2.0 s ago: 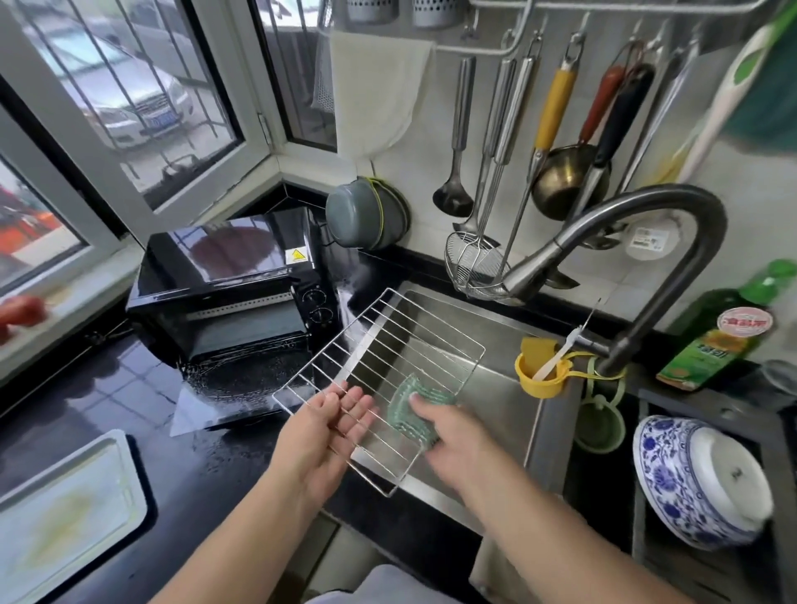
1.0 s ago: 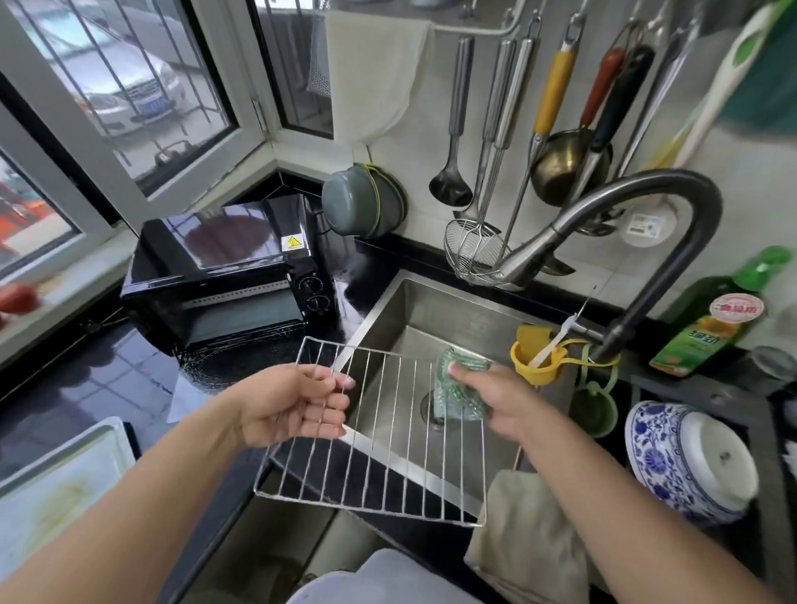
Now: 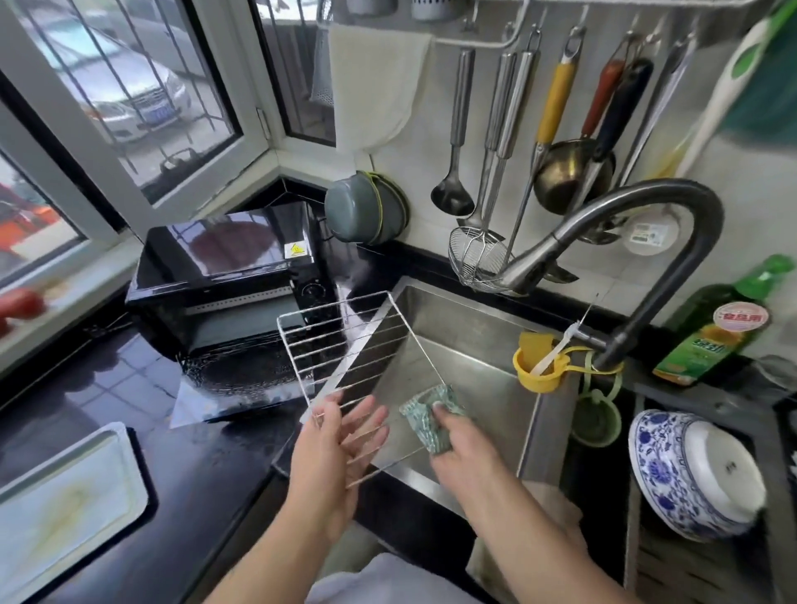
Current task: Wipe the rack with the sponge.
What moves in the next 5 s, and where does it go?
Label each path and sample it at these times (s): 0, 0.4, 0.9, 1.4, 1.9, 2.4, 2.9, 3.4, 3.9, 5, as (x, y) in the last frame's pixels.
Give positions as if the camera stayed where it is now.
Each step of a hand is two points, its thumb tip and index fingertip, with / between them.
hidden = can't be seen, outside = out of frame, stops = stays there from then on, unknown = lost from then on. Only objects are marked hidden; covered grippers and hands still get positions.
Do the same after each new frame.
metal wire oven rack: (367, 384) (386, 386) (388, 380) (400, 374) (417, 402) (421, 407) (411, 410) (418, 441) (397, 439) (385, 374)
green striped sponge cloth: (430, 415) (444, 417) (444, 415) (453, 407) (463, 384) (475, 355) (449, 422) (471, 403) (481, 403) (454, 394)
left hand: (333, 397)/(352, 394) (325, 392)/(345, 402) (328, 382)/(353, 390) (342, 374)/(368, 378) (354, 394)/(380, 399) (365, 400)/(388, 406) (338, 379)/(336, 413) (351, 400)/(348, 432) (365, 375)/(366, 387) (359, 401)/(382, 395)
right hand: (423, 408)/(417, 403) (427, 407)/(425, 409) (436, 385)/(433, 395) (444, 379)/(440, 386) (450, 382)/(450, 375) (464, 340)/(465, 343) (440, 414)/(435, 409) (457, 409)/(454, 394) (465, 400)/(464, 393) (434, 396)/(437, 387)

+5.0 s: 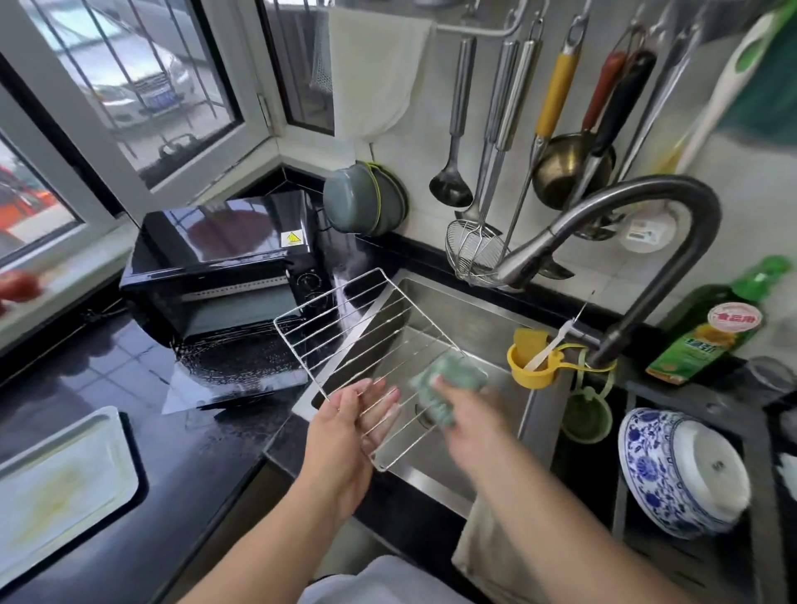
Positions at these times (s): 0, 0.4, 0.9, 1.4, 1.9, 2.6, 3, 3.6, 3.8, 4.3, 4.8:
metal wire oven rack: (377, 364) (374, 368) (399, 361) (391, 376) (400, 384) (406, 397) (410, 407) (466, 427) (430, 410) (397, 415) (403, 423)
green striped sponge cloth: (446, 386) (500, 371) (392, 386) (415, 372) (417, 380) (425, 359) (429, 371) (413, 354) (468, 344) (509, 371) (434, 290)
left hand: (350, 389)/(373, 384) (343, 389)/(367, 386) (359, 383)/(384, 377) (349, 383)/(370, 372) (355, 387)/(374, 376) (364, 397)/(387, 394) (374, 409)/(393, 402) (407, 423)/(425, 432) (378, 411)/(397, 393) (343, 403)/(365, 393) (345, 389)/(371, 390)
right hand: (426, 387)/(430, 379) (493, 365)/(494, 368) (404, 402)/(387, 373) (404, 406)/(420, 351) (411, 400)/(419, 348) (413, 388)/(412, 340) (391, 401)/(398, 348) (380, 379)/(369, 342) (472, 361)/(473, 331) (522, 336)/(508, 356) (455, 301)/(441, 309)

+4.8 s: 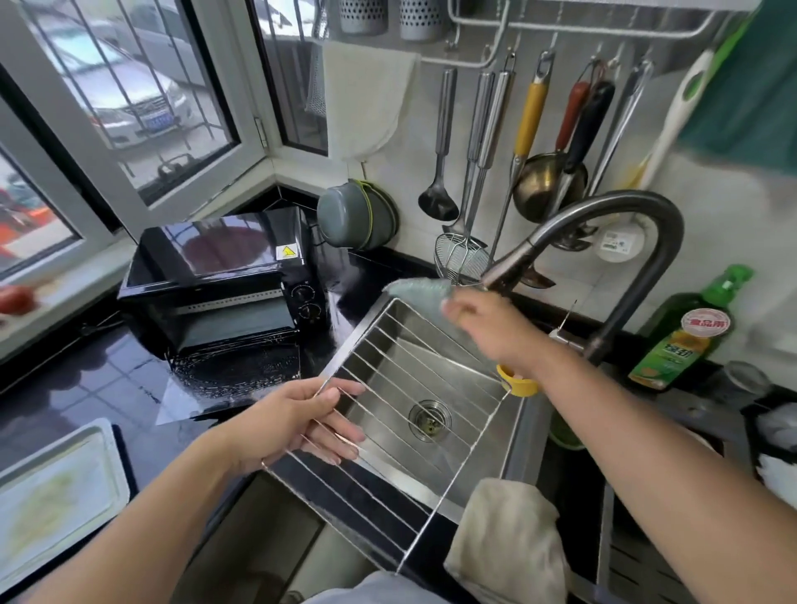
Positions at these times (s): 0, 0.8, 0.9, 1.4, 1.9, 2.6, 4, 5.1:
metal wire oven rack: (392, 423) (392, 430) (396, 434) (400, 416) (390, 371) (363, 333) (210, 415) (228, 393)
green striped sponge cloth: (421, 296) (418, 355) (418, 354) (422, 334) (423, 359) (400, 395) (275, 391) (274, 451)
left hand: (337, 391)/(361, 393) (348, 382)/(355, 400) (349, 381)/(359, 395) (355, 366)/(363, 379) (329, 374)/(338, 375) (348, 392)/(346, 369) (120, 430)/(120, 411) (161, 369)/(177, 367)
right hand: (441, 306)/(428, 314) (409, 329)/(418, 352) (414, 341)/(410, 346) (417, 321)/(416, 328) (424, 345)/(424, 352) (388, 399)/(384, 393) (268, 377)/(273, 380) (272, 446)/(275, 444)

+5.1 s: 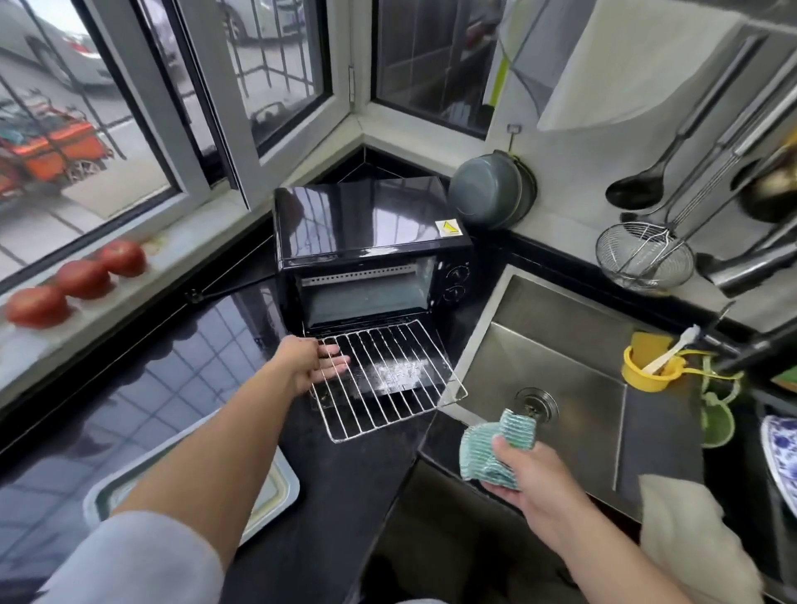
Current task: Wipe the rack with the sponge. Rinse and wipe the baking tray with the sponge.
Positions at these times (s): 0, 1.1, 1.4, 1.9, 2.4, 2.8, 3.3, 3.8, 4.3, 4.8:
metal wire oven rack: (384, 377) (383, 360) stops
green striped sponge cloth: (493, 448) (344, 475) (368, 464) (491, 437) (729, 409) (707, 332) (695, 349) (685, 350) (697, 362) (685, 354)
gray baking tray: (243, 486) (200, 495) (201, 501) (284, 427) (576, 338) (584, 339) (599, 362) (601, 371) (618, 373) (606, 331)
left hand: (313, 347)/(326, 347) (109, 566)/(118, 574) (124, 566)/(141, 584) (199, 457)/(212, 478) (552, 321)/(552, 317) (553, 324)/(549, 328) (574, 357)/(562, 352) (583, 372)/(573, 371) (601, 353)/(605, 356) (586, 320)/(591, 314)
right hand: (493, 443)/(489, 441) (337, 468)/(335, 466) (360, 458)/(359, 457) (485, 431)/(480, 425) (729, 400)/(727, 391) (713, 328)/(732, 316) (700, 347)/(711, 313) (690, 345)/(689, 315) (702, 356)/(700, 331) (693, 348)/(690, 321)

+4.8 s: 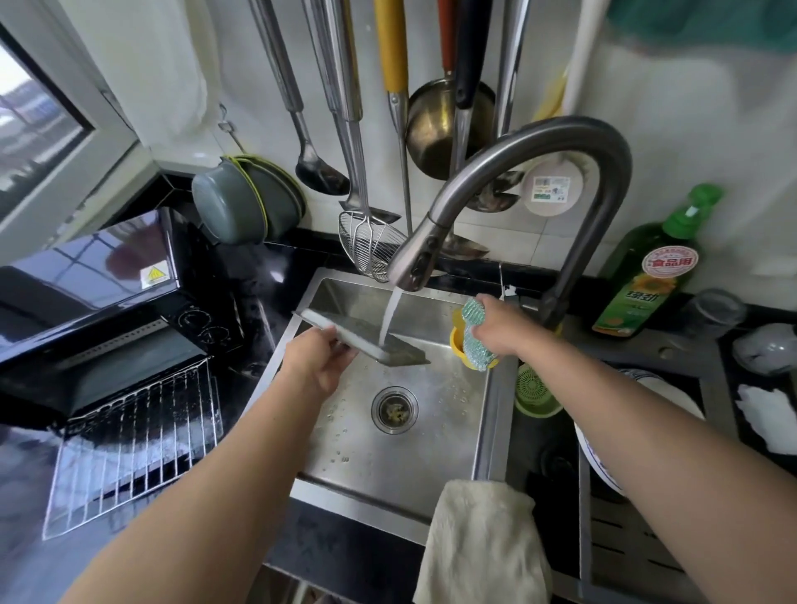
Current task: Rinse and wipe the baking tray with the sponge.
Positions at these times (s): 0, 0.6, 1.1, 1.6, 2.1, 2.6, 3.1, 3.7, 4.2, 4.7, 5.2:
green striped sponge cloth: (476, 333) (491, 309) (420, 435) (389, 467) (421, 474) (220, 403) (291, 397) (206, 382) (209, 396) (201, 409) (214, 365)
gray baking tray: (365, 339) (309, 414) (279, 372) (295, 379) (278, 405) (235, 418) (214, 429) (236, 452) (235, 451) (244, 426) (256, 419)
left hand: (335, 334)/(343, 325) (245, 407)/(270, 398) (278, 373)/(234, 322) (285, 344)/(295, 345) (222, 405)/(236, 378) (184, 397)/(223, 396) (155, 392)/(200, 383) (163, 397)/(198, 385) (162, 389)/(210, 387) (166, 377)/(214, 376) (173, 367)/(226, 365)
right hand: (477, 325)/(480, 292) (488, 310)/(493, 309) (421, 422)/(427, 412) (397, 455)/(406, 444) (419, 457)/(435, 450) (221, 407)/(262, 353) (260, 401)/(281, 361) (191, 395)/(195, 359) (197, 421)/(189, 382) (182, 427)/(171, 389) (212, 379)/(199, 338)

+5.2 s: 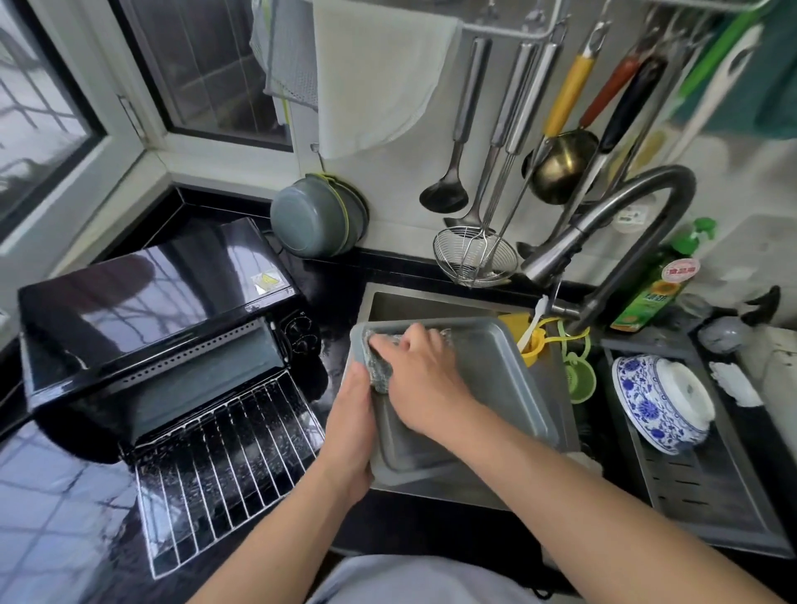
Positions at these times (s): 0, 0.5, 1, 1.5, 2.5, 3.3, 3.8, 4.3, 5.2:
green striped sponge cloth: (392, 355) (380, 450) (439, 409) (411, 408) (364, 353) (349, 322) (377, 343) (371, 334) (469, 346)
gray baking tray: (451, 396) (393, 366) (400, 352) (413, 341) (456, 378) (416, 379) (417, 410) (419, 406) (381, 376)
left hand: (365, 356)/(399, 355) (317, 338)/(366, 342) (337, 339)/(357, 343) (330, 343)/(367, 338) (312, 350)/(381, 340) (375, 419)/(370, 316) (345, 422)/(365, 329) (352, 409)/(374, 324) (318, 415)/(330, 323)
right hand: (397, 367)/(370, 332) (408, 446)/(347, 426) (457, 421)/(406, 404) (378, 436)/(368, 410) (365, 364)/(353, 332) (358, 341)/(350, 296) (367, 316)/(350, 293) (340, 300)/(355, 311) (445, 324)/(445, 328)

